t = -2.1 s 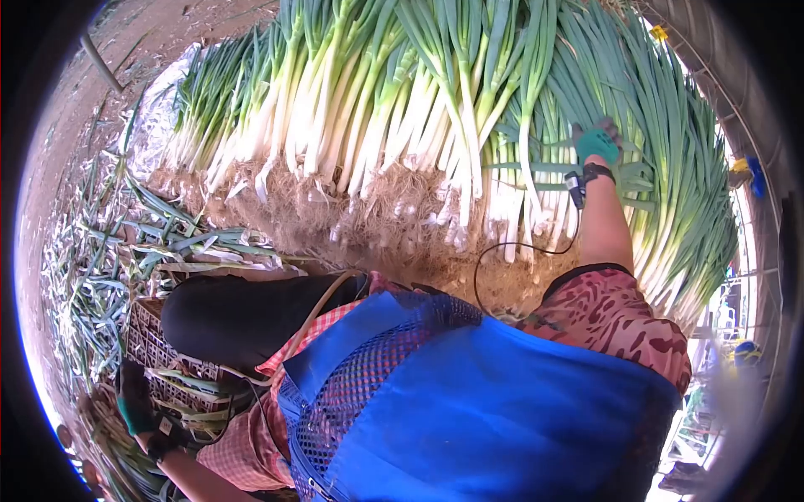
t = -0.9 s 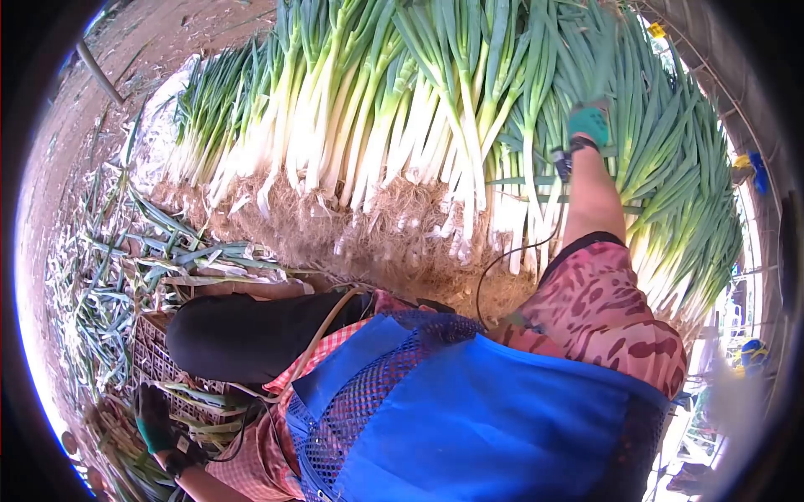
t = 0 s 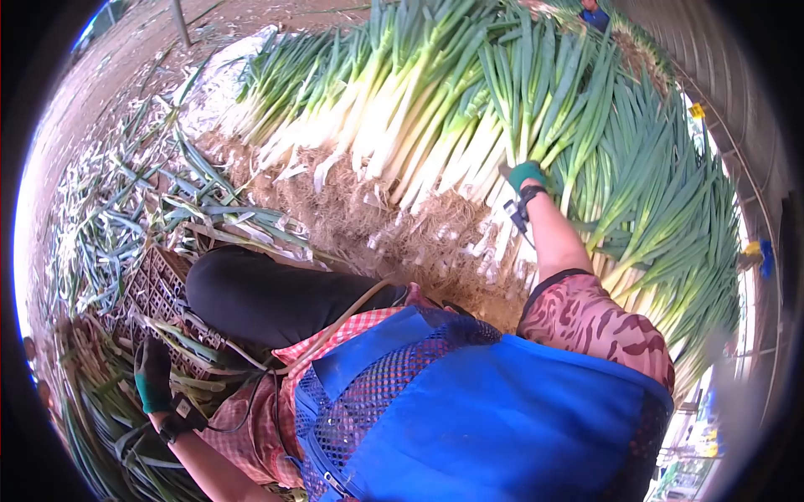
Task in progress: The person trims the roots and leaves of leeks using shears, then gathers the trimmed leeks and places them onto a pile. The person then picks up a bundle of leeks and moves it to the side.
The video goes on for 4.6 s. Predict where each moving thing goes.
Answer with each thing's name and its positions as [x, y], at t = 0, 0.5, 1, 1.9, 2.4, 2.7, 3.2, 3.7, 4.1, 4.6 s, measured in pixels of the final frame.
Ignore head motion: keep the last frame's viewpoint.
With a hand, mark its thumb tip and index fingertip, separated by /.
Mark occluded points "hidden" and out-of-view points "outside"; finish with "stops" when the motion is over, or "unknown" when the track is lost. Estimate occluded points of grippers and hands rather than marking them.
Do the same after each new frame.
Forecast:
bundle of leeks: [107, 433] [107, 433] [107, 433] hidden [130, 498] [154, 486] [194, 468] outside outside outside
pink tie string: hidden hidden hidden hidden outside [168, 493] [189, 485] [199, 490] outside outside
metal trimming tool with hose: hidden [183, 326] [165, 337] [189, 341] [185, 319] stops
left hand: [159, 354]/[151, 335] [156, 366]/[159, 358] [123, 481]/[117, 476] outside/[131, 500] outside/[177, 498] outside/[214, 500] outside outside outside outside
right hand: [503, 162]/[535, 164] [442, 141]/[466, 126] [159, 340]/[150, 326] [169, 351]/[171, 337] [138, 357]/[156, 356] [118, 319]/[137, 331] [183, 365]/[187, 365] [186, 392]/[192, 388] outside outside

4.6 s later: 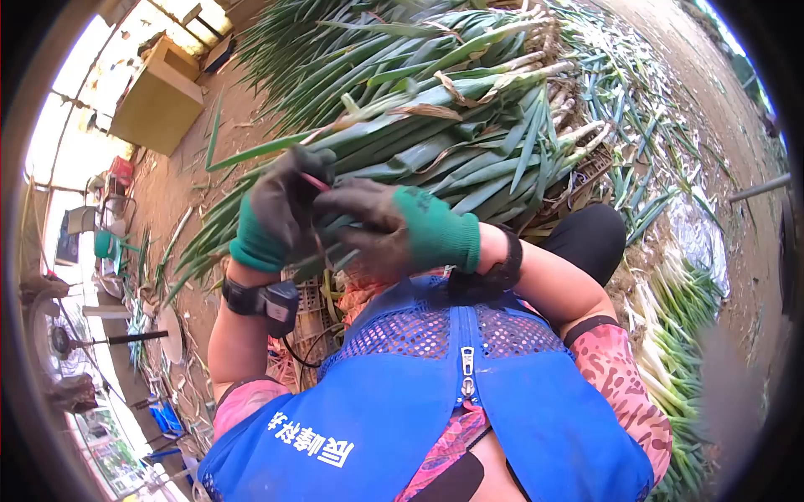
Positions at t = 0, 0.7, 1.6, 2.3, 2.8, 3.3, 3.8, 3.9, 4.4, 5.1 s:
bundle of leeks: [421, 138] [379, 166] [445, 149] stops
pink tie string: [317, 186] [161, 318] hidden hidden hidden hidden hidden hidden hidden hidden
metal trimming tool with hose: [571, 189] [571, 189] [571, 189] [571, 189] [571, 189] [571, 189] [567, 229] [596, 212] [558, 215] [548, 217]
loose leek leaf: hidden hidden hidden hidden [558, 145] [539, 239] hidden hidden hidden hidden
left hand: [299, 152]/[319, 166] [112, 327]/[126, 329] [214, 351]/[213, 355] [554, 114]/[550, 104] [525, 160]/[526, 159] [527, 199]/[535, 195] [594, 224]/[585, 229] [600, 240]/[591, 234] [574, 213]/[566, 204] [543, 186]/[542, 174]
right hand: [349, 232]/[335, 192] [413, 241]/[400, 168] [491, 211]/[495, 181] [520, 266]/[531, 260] [526, 281]/[537, 275] [579, 273]/[574, 262] [596, 278]/[597, 260] [620, 254]/[624, 232] [549, 227]/[552, 224] [542, 233]/[550, 235]

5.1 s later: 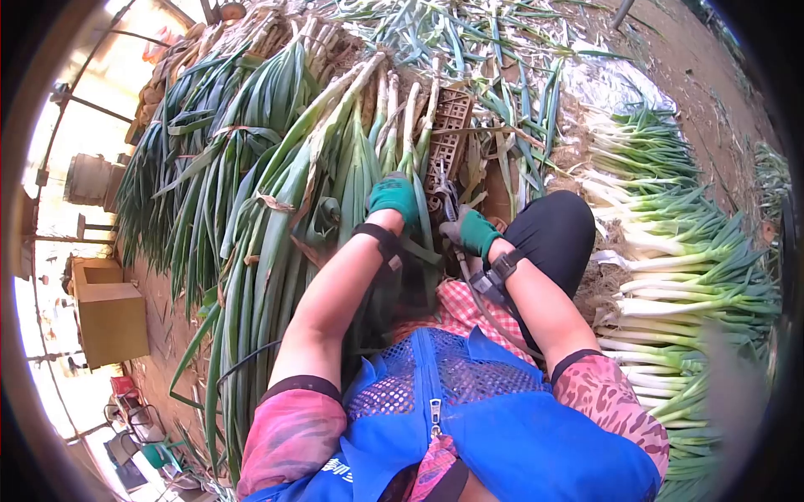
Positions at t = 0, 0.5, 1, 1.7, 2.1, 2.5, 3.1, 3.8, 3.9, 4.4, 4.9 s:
metal trimming tool with hose: [448, 201] [450, 214] [452, 232] [445, 215] [447, 224] [451, 165] [451, 174] [456, 144] [446, 157] [452, 203] [449, 221]
slender leek: [423, 138] [453, 170] [424, 177] [425, 173] [424, 173] [431, 165] [439, 174] [433, 171] [430, 171] [437, 173] [437, 173]
left hand: [406, 194]/[399, 183] [439, 203]/[433, 202] [429, 207]/[411, 208] [416, 197]/[408, 201] [415, 194]/[407, 200] [422, 203]/[411, 205] [446, 216]/[434, 216] [441, 208]/[434, 213] [435, 200]/[424, 199] [425, 198]/[416, 193] [421, 200]/[416, 200]
right hand: [444, 229]/[456, 221] [457, 236]/[459, 231] [456, 279]/[468, 268] [450, 253]/[463, 244] [452, 265]/[468, 256] [451, 195]/[464, 189] [453, 206]/[470, 193] [457, 172]/[466, 161] [453, 185]/[461, 172] [451, 233]/[469, 221] [452, 254]/[465, 241]

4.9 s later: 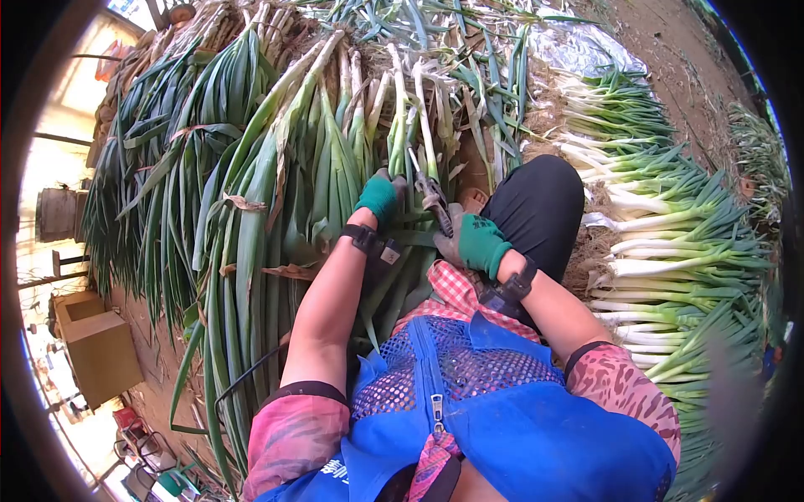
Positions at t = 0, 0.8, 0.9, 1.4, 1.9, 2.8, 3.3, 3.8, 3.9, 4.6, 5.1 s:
metal trimming tool with hose: [433, 198] [432, 177] [427, 149] [413, 104] [414, 132] [426, 191] [427, 211] [428, 168] [438, 158] [408, 123] [418, 137]
slender leek: [398, 141] [406, 148] [406, 146] [406, 143] [409, 152] [424, 147] [424, 147] hidden hidden hidden hidden
thick long-leaved leek: [295, 115] [295, 115] [295, 115] [295, 115] [295, 115] [322, 113] [380, 152] [405, 173] stops
left hand: [399, 179]/[393, 179] [407, 200]/[400, 206] [408, 200]/[400, 206] [407, 201]/[400, 209] [414, 205]/[403, 207] [323, 136]/[310, 146] [378, 165]/[363, 177] [397, 177]/[401, 196] [400, 181]/[402, 198] [415, 193]/[416, 217] [389, 183]/[404, 196]
right hand: [440, 233]/[452, 218] [437, 212]/[452, 200] [431, 186]/[446, 175] [418, 126]/[428, 118] [423, 161]/[430, 151] [432, 223]/[445, 214] [432, 256]/[445, 239] [434, 203]/[446, 193] [439, 197]/[453, 193] [410, 149]/[425, 148] [430, 164]/[440, 149]

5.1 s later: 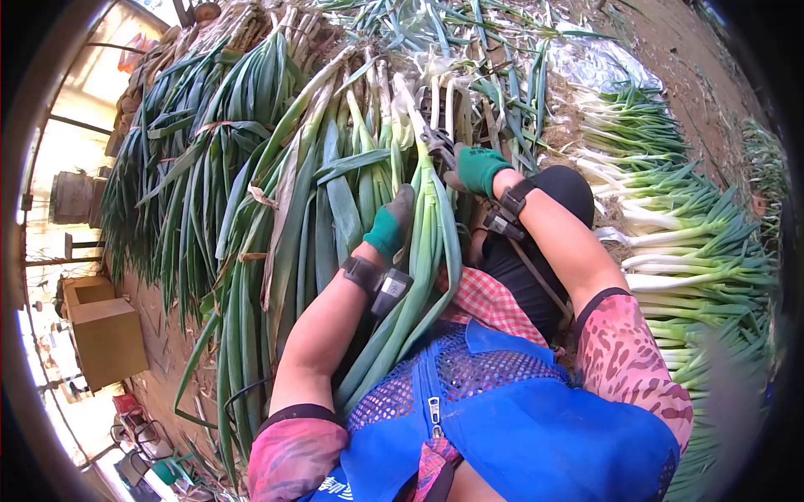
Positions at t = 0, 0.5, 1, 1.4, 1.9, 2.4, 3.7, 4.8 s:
metal trimming tool with hose: [440, 146] [420, 118] [449, 152] [451, 183] [453, 206] [445, 201] [422, 152] [418, 164]
thick long-leaved leek: [427, 176] [428, 172] [443, 199] [431, 217] [431, 217] [431, 217] [431, 217] hidden
pale-stemmed leek: hidden [365, 142] [365, 142] [365, 142] [367, 135] [403, 162] [410, 177] [407, 188]
left hand: [410, 188]/[424, 203] [415, 197]/[423, 208] [432, 198]/[416, 201] [400, 170]/[379, 190] [378, 168]/[370, 160] [406, 195]/[400, 192] [422, 208]/[411, 216] [359, 141]/[347, 144]
right hand: [450, 172]/[460, 158] [434, 138]/[439, 131] [463, 175]/[463, 163] [459, 212]/[471, 200] [454, 219]/[468, 209] [455, 238]/[464, 222] [425, 178]/[441, 173] [425, 191]/[438, 179]

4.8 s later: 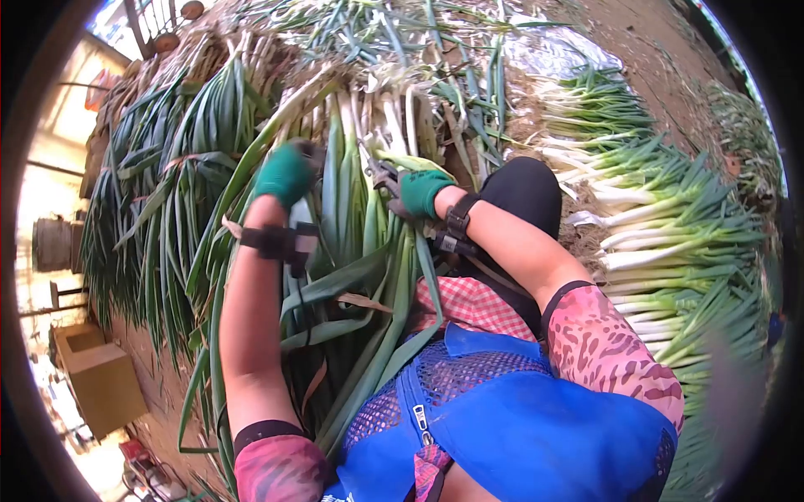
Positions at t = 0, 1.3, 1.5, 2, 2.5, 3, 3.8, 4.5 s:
metal trimming tool with hose: [383, 176] [407, 192] [413, 196] [427, 236] [421, 262] [441, 235] [395, 158] [414, 159]
large leek with loose outer leaf: [276, 125] [313, 205] [306, 196] [367, 207] [365, 217] [395, 213] [377, 217] [396, 218]
left hand: [321, 160]/[310, 165] [299, 212]/[283, 210] [302, 216]/[279, 197] [370, 217]/[356, 212] [348, 241]/[347, 231] [399, 237]/[391, 238] [351, 241]/[355, 232] [403, 240]/[394, 247]
right hand: [393, 201]/[405, 188] [408, 221]/[422, 227] [410, 219]/[421, 222] [439, 284]/[448, 266] [439, 303]/[452, 286] [452, 281]/[463, 264] [391, 179]/[401, 184] [412, 188]/[432, 188]

